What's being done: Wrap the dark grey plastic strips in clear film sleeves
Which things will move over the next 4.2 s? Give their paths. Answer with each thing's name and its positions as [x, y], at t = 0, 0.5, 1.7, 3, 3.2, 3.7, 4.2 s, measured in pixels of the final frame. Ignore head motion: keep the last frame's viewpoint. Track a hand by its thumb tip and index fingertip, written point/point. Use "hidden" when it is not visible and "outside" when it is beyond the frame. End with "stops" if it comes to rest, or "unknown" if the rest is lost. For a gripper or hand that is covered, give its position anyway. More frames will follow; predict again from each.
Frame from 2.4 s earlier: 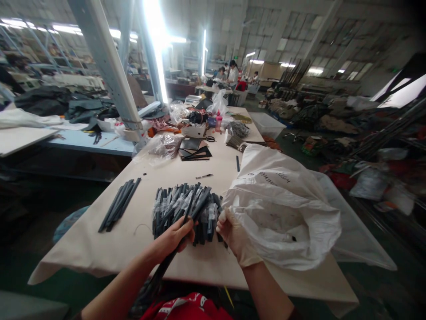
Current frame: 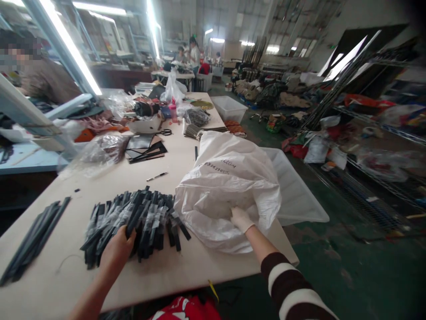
bunch of dark grey plastic strips: [129, 228] [139, 227] [166, 221] [71, 278] [61, 299] [70, 287] [80, 278]
clear film sleeve: hidden [225, 207] [180, 229] [133, 244] [136, 242] [154, 224] [131, 240]
left hand: [136, 230]/[133, 232] [152, 225]/[149, 228] [180, 221]/[178, 215] [93, 260]/[100, 257] [73, 295]/[82, 288] [87, 281]/[88, 281] [103, 268]/[107, 267]
right hand: [231, 216]/[232, 213] [230, 198]/[229, 194] [180, 231]/[182, 232] [131, 246]/[137, 257] [132, 240]/[135, 251] [110, 262]/[116, 272] [113, 250]/[114, 249]

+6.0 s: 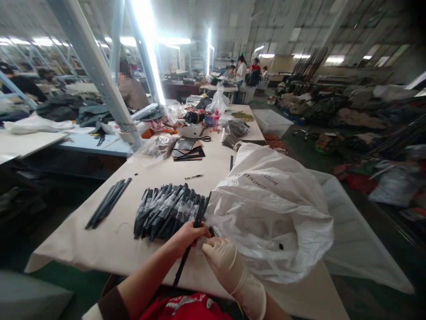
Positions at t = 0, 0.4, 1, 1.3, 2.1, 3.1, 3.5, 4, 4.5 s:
bunch of dark grey plastic strips: [194, 234] [185, 228] [151, 229] [145, 234] [156, 237] [156, 233] [163, 209] [167, 202] [213, 231]
clear film sleeve: [207, 240] [187, 242] [191, 202] [188, 202] [192, 205] [172, 224] [170, 199] [174, 194] hidden
left hand: [213, 227]/[209, 234] [199, 225]/[196, 230] [156, 226]/[153, 242] [153, 230]/[153, 243] [168, 235]/[165, 244] [168, 233]/[164, 238] [168, 207]/[166, 214] [176, 203]/[172, 205] [226, 229]/[221, 235]
right hand: [204, 253]/[203, 255] [188, 241]/[185, 249] [190, 201]/[188, 207] [186, 203]/[181, 204] [178, 219]/[172, 228] [180, 211]/[168, 212] [199, 221]/[194, 221] [263, 242]/[265, 237] [242, 226]/[237, 236]

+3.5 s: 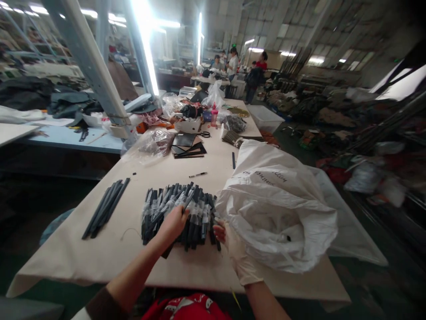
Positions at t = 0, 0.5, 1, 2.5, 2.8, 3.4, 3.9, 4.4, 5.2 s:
bunch of dark grey plastic strips: [182, 212] [187, 204] [254, 231] [165, 251] [162, 276] [192, 262] [228, 232] [207, 220] [176, 204]
clear film sleeve: hidden hidden [280, 220] [218, 230] [208, 222] [222, 220] [236, 220] [211, 212] [179, 198]
left hand: [188, 210]/[186, 217] [193, 204]/[187, 206] [257, 229]/[250, 235] [198, 225]/[195, 234] [195, 252]/[194, 263] [209, 246]/[207, 253] [215, 232]/[212, 243] [201, 220]/[202, 227] [178, 205]/[172, 202]
right hand: [223, 222]/[214, 222] [280, 236]/[279, 231] [268, 225]/[262, 235] [217, 224]/[215, 234] [215, 212]/[211, 221] [218, 220]/[213, 226] [237, 206]/[218, 209] [225, 213]/[210, 216] [251, 205]/[250, 207]

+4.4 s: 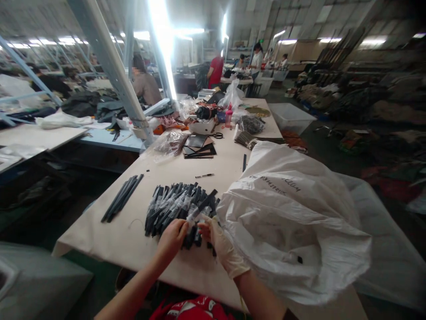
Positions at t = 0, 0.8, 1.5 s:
bunch of dark grey plastic strips: [189, 222] [171, 203] [166, 211]
clear film sleeve: [195, 215] [175, 197] [168, 205]
left hand: [188, 222]/[190, 229] [173, 204]/[170, 200] [253, 240]/[252, 244]
right hand: [212, 219]/[200, 220] [254, 214]/[254, 215] [257, 246]/[260, 256]

